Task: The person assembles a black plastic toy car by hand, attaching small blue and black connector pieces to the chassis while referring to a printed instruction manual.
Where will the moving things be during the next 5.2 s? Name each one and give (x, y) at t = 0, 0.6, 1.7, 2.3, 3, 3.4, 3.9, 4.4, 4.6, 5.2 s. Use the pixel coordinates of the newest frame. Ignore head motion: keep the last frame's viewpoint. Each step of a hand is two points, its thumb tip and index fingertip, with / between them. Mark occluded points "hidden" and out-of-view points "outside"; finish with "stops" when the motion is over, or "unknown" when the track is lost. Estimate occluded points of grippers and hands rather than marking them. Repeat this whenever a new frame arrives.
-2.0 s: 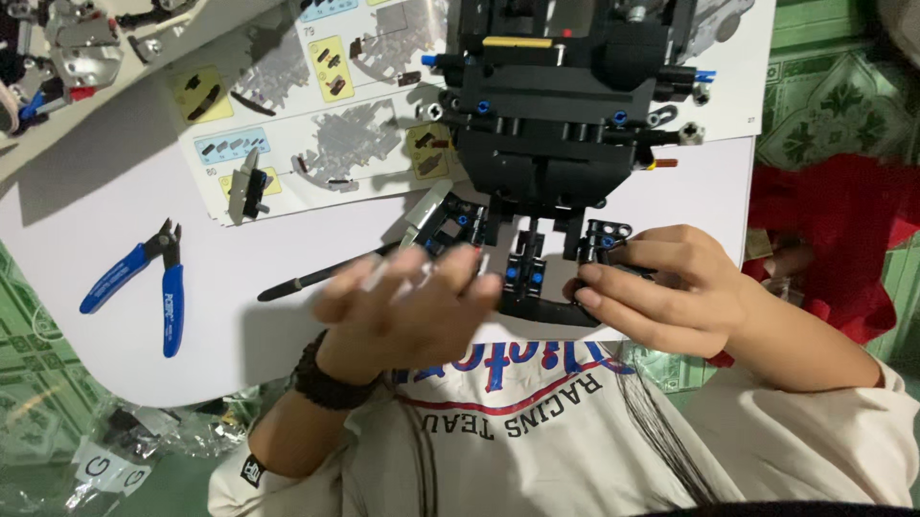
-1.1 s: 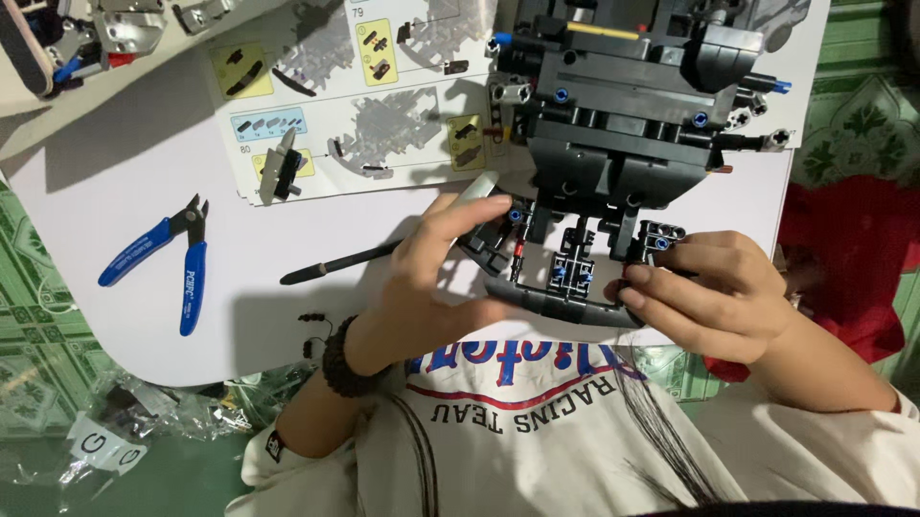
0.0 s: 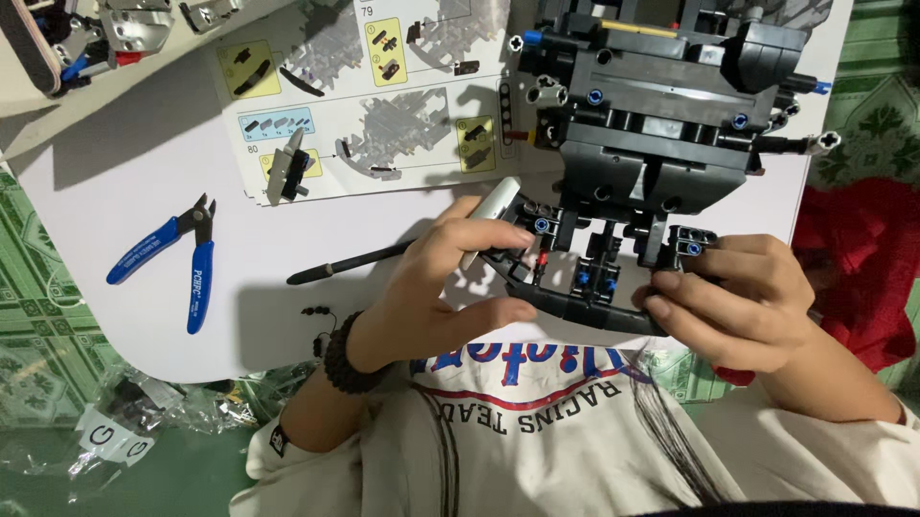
black toy car chassis: (664, 98) (674, 95) (681, 102) (685, 96) (679, 100) stops
curved black bumper assembly: (586, 306) (594, 312) (603, 320) stops
small black assembly with silver panel and blue pins: (512, 230) (519, 239) (523, 245) stops
left hand: (525, 309)/(516, 240) (493, 279)/(490, 251) (516, 289)/(510, 224) (524, 321)/(512, 220) (531, 329)/(509, 224) stops
right hand: (649, 290)/(656, 299) (655, 294)/(667, 305) (665, 296)/(681, 307) (666, 292)/(680, 307) (658, 301)/(675, 315) (660, 298)/(678, 313) stops

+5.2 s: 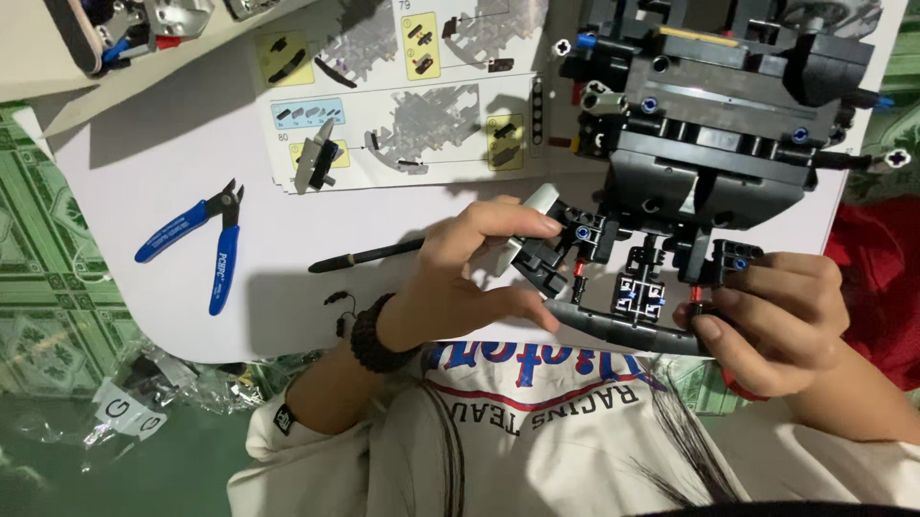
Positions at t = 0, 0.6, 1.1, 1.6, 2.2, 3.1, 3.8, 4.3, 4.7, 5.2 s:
black toy car chassis: (720, 109) (719, 104) (722, 104) (725, 103) (666, 108) (719, 103) (715, 101) (717, 103) stops
curved black bumper assembly: (628, 325) (632, 321) (630, 321) (630, 321) (642, 309) (629, 321) stops
right hand: (685, 298)/(709, 321) (695, 296)/(713, 319) (696, 295)/(713, 321) (702, 293)/(710, 321) (725, 295)/(730, 289) (709, 295)/(710, 317) (712, 297)/(707, 319) (710, 301)/(707, 321) (715, 307)/(712, 324) (693, 302)/(702, 324)

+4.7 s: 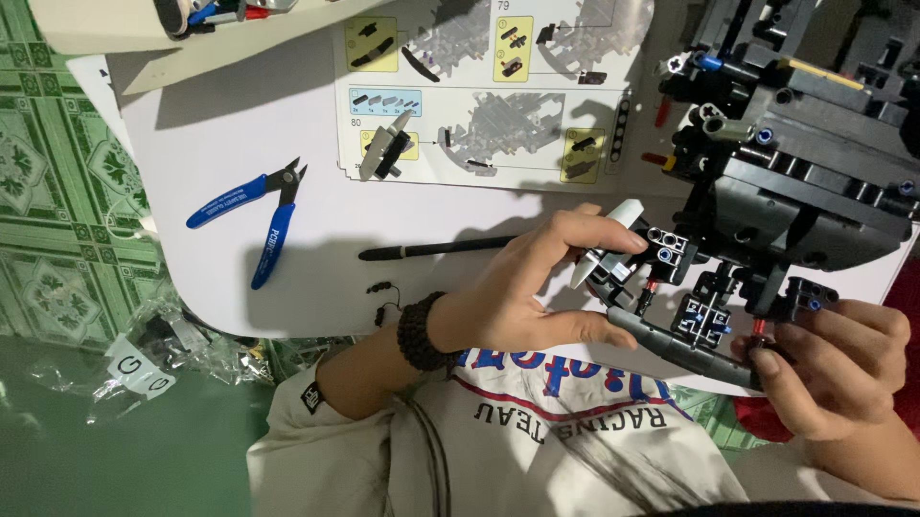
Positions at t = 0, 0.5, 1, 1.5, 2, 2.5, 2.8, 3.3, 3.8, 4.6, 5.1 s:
left hand: (620, 348)/(624, 244) (616, 325)/(621, 245) (593, 282)/(617, 272) (594, 280)/(619, 248) (592, 278)/(616, 239) (588, 277)/(617, 240) (590, 280)/(618, 245) (590, 281)/(624, 242) (565, 260)/(623, 230) (588, 272)/(626, 207) (587, 295)/(622, 210)
right hand: (773, 342)/(770, 359) (751, 335)/(762, 358) (758, 342)/(763, 372) (749, 347)/(761, 374) (756, 349)/(768, 372) (757, 348)/(768, 373) (757, 348)/(774, 375) (753, 345)/(779, 372) (751, 345)/(778, 371) (755, 350)/(776, 372) (759, 350)/(780, 370)

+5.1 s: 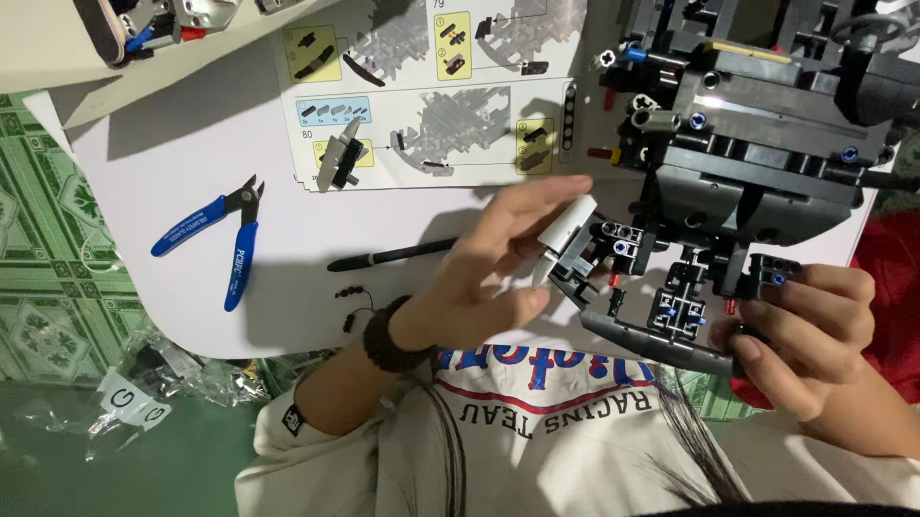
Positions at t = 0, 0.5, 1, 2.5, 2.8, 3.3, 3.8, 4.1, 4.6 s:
black toy car chassis: (768, 124) (745, 99) (825, 70) (757, 111) (718, 116) (719, 146) (655, 156) (647, 168) (650, 175)
curved black bumper assembly: (663, 340) (632, 344) (682, 362) (610, 352) hidden hidden hidden hidden hidden
small black assembly with silver panel and blue pins: (578, 250) (553, 241) (608, 270) (572, 247) (586, 258) (594, 296) (583, 296) (592, 293) (581, 310)
left hand: (548, 290)/(572, 201) (559, 283)/(498, 186) (581, 298)/(531, 249) (559, 297)/(557, 174) (608, 331)/(573, 179) (597, 348)/(592, 209) (610, 324)/(621, 269) (619, 321)/(597, 278) (611, 326)/(577, 293)
right hand: (731, 327)/(751, 346) (701, 334)/(723, 350) (744, 357)/(781, 365) (667, 382)/(679, 375) (652, 300)/(641, 282) (629, 300)/(573, 282) (569, 278)/(555, 290) (571, 278)/(573, 311) (564, 280)/(576, 314)

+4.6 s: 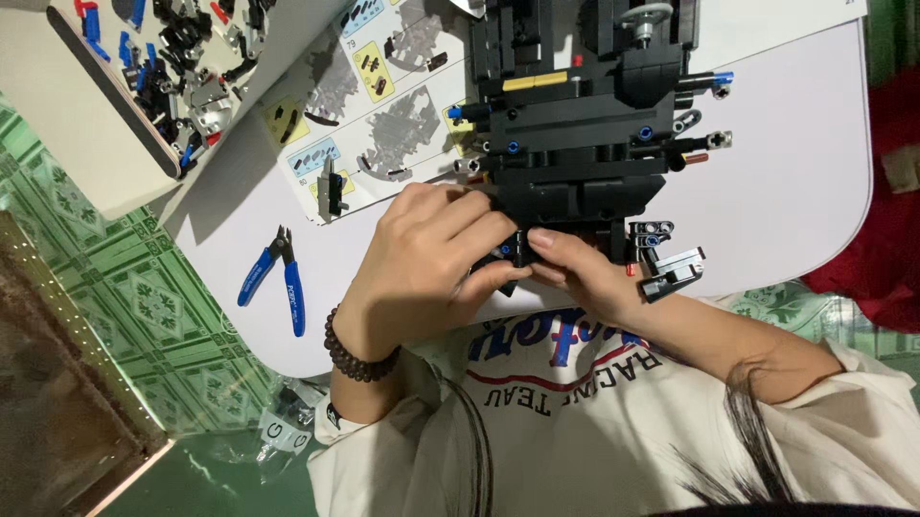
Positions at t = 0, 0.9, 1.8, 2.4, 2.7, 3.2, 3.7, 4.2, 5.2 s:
small black assembly with silver panel and blue pins: (500, 256) (428, 301) (440, 312) (441, 323) (433, 316) (439, 304) (440, 317) (439, 309) (455, 303)
left hand: (526, 262)/(499, 242) (421, 309)/(443, 261) (428, 322)/(443, 278) (402, 319)/(405, 287) (391, 309)/(387, 279) (413, 298)/(410, 275) (432, 314)/(424, 292) (414, 303)/(424, 283) (398, 310)/(419, 288)
right hand: (532, 238)/(556, 267) (545, 239)/(480, 228) (468, 310)/(455, 296) (491, 294)/(455, 283) (479, 327)/(457, 271) (474, 306)/(446, 298) (462, 331)/(432, 297) (464, 323)/(443, 283) (505, 276)/(500, 318)

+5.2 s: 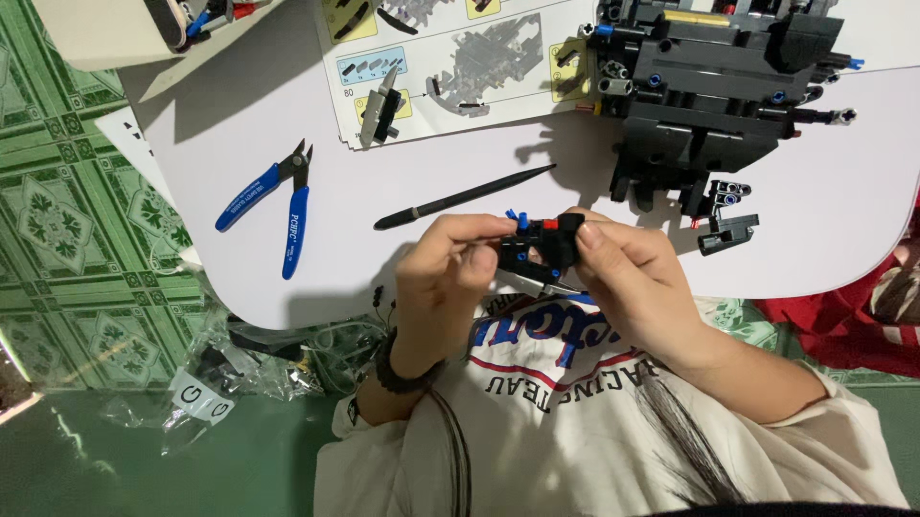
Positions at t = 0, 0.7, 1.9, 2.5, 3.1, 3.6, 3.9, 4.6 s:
small black assembly with silver panel and blue pins: (538, 251) (528, 260) (522, 262) (531, 258) stops
left hand: (488, 243)/(506, 226) (478, 247)/(508, 208) (498, 252)/(501, 218) (507, 252)/(498, 218) (505, 252)/(500, 216) (501, 244)/(495, 217) (507, 243)/(505, 211) (541, 265)/(520, 199)
right hand: (589, 234)/(571, 278) (580, 249)/(562, 190) (539, 306)/(550, 220) (564, 282)/(551, 216) (579, 254)/(547, 201) (563, 281)/(569, 205) (552, 275)/(568, 210) (553, 282)/(579, 220)

